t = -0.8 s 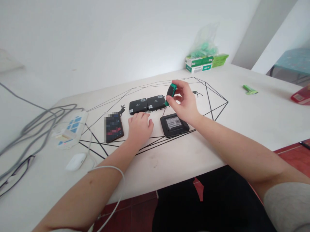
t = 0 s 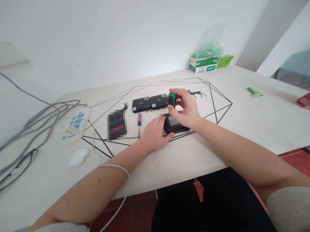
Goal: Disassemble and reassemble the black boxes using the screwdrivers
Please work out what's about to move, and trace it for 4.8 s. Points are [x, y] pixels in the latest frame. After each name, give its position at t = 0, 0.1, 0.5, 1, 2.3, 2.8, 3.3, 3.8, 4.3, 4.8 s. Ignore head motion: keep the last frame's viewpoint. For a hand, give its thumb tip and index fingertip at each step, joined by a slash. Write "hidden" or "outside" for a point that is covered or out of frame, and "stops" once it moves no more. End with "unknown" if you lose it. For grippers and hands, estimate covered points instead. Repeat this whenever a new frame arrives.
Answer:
green and black screwdriver: [172, 102] [171, 103] [169, 105] [171, 106] [168, 108] [168, 106] [168, 105] [169, 106] [171, 104] [171, 103]
right hand: [169, 107]/[168, 93] [169, 107]/[167, 93] [168, 111]/[164, 98] [171, 111]/[165, 97] [172, 105]/[166, 101] [168, 111]/[164, 100] [167, 111]/[162, 99] [170, 111]/[164, 97] [171, 110]/[167, 95] [171, 109]/[167, 96]

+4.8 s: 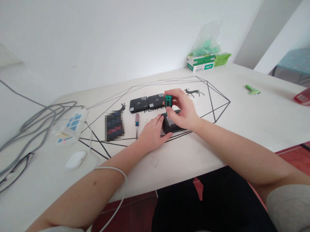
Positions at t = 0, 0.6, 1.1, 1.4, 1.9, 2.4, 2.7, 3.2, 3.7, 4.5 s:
right hand: [168, 109]/[164, 96] [164, 113]/[160, 100] [167, 110]/[162, 97] [163, 112]/[161, 99] [167, 111]/[162, 97] [161, 112]/[160, 98] [169, 110]/[162, 95] [161, 112]/[159, 99] [167, 111]/[162, 96] [168, 110]/[164, 95]

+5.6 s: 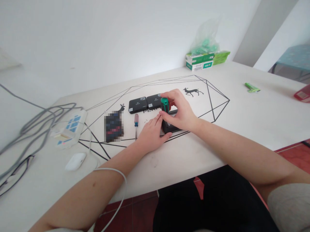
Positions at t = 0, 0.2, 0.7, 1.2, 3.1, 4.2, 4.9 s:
green and black screwdriver: [165, 106] [166, 106] [164, 106] [165, 105] [193, 89] [192, 101] [192, 101]
small blue and red screwdriver: [137, 123] [137, 123] [137, 123] [137, 123] hidden [137, 114] [137, 113]
left hand: [170, 133]/[165, 119] [170, 133]/[166, 117] [170, 133]/[166, 119] [170, 133]/[166, 119] [141, 119]/[145, 117] [138, 107]/[134, 109] [144, 107]/[138, 106]
right hand: [162, 112]/[159, 97] [167, 111]/[160, 95] [161, 113]/[156, 98] [167, 111]/[159, 96] [189, 89]/[190, 81] [172, 135]/[161, 114] [169, 134]/[160, 114]

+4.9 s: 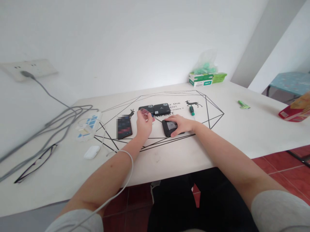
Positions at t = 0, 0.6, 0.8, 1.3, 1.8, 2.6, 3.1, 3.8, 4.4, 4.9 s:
small blue and red screwdriver: [148, 116] [158, 109] [152, 111] [152, 110] [149, 114] [152, 111] [147, 114] [149, 112] [155, 109] [149, 114]
left hand: [152, 113]/[147, 112] [159, 112]/[153, 100] [155, 110]/[145, 102] [155, 112]/[145, 104] [152, 114]/[142, 110] [157, 112]/[147, 104] [151, 113]/[140, 108] [149, 110]/[141, 106] [159, 110]/[154, 102] [148, 111]/[141, 108]

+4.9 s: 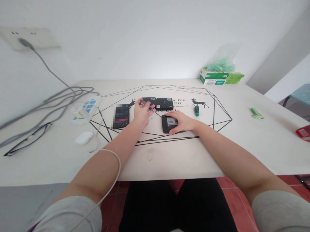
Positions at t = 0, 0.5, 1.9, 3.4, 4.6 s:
small blue and red screwdriver: [149, 108] [155, 104] [151, 106] [153, 111] [155, 112]
left hand: [149, 103]/[142, 99] [160, 104]/[153, 95] [153, 103]/[147, 97] [154, 109]/[151, 103] [157, 110]/[154, 106]

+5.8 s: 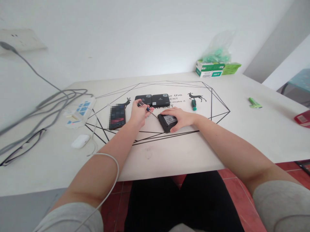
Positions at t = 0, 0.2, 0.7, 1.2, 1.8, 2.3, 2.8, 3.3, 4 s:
small blue and red screwdriver: [146, 108] [147, 109] [150, 110] [151, 110] [152, 111] [146, 108] [145, 108] [148, 109] [152, 111]
left hand: [146, 106]/[142, 100] [147, 107]/[144, 101] [150, 108]/[146, 102] [150, 108]/[148, 103] [154, 109]/[150, 104] [147, 103]/[141, 99] [147, 103]/[141, 99] [149, 107]/[145, 102] [154, 109]/[150, 103]

